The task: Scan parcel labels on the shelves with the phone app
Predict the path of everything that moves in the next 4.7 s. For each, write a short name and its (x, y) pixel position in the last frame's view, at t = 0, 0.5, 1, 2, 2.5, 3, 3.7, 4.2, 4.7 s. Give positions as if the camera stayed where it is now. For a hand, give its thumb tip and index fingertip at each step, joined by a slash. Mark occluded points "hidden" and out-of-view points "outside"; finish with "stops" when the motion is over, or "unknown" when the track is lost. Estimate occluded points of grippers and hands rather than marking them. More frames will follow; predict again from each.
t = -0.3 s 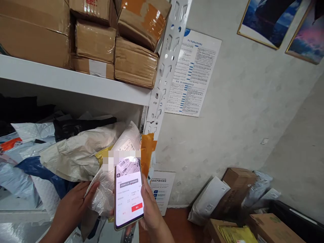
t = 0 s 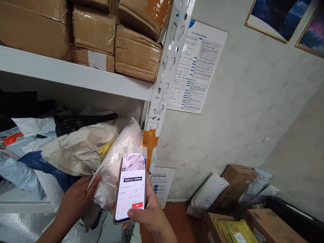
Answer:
smartphone: (131, 188) (159, 209) (149, 232) outside outside hidden hidden hidden hidden
left hand: (101, 181)/(102, 178) (108, 159)/(102, 171) (107, 192)/(110, 188) outside outside unknown
right hand: (125, 213)/(134, 170) (162, 220)/(162, 188) (144, 237)/(154, 212) outside outside unknown

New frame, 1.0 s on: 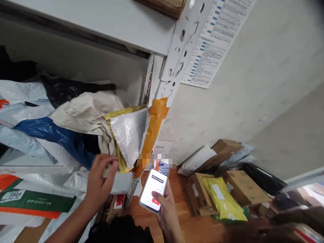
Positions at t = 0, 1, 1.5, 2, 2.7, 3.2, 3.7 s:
smartphone: (155, 187) (163, 235) outside outside outside outside hidden
left hand: (116, 160)/(118, 156) (159, 226)/(156, 208) outside outside unknown
right hand: (152, 191)/(158, 174) outside/(169, 215) outside outside unknown

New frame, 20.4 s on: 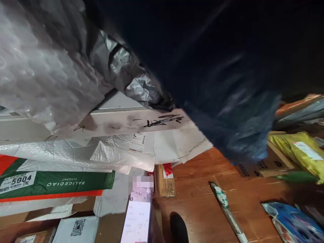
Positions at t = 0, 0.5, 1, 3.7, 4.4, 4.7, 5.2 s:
smartphone: (138, 215) outside hidden hidden hidden hidden hidden

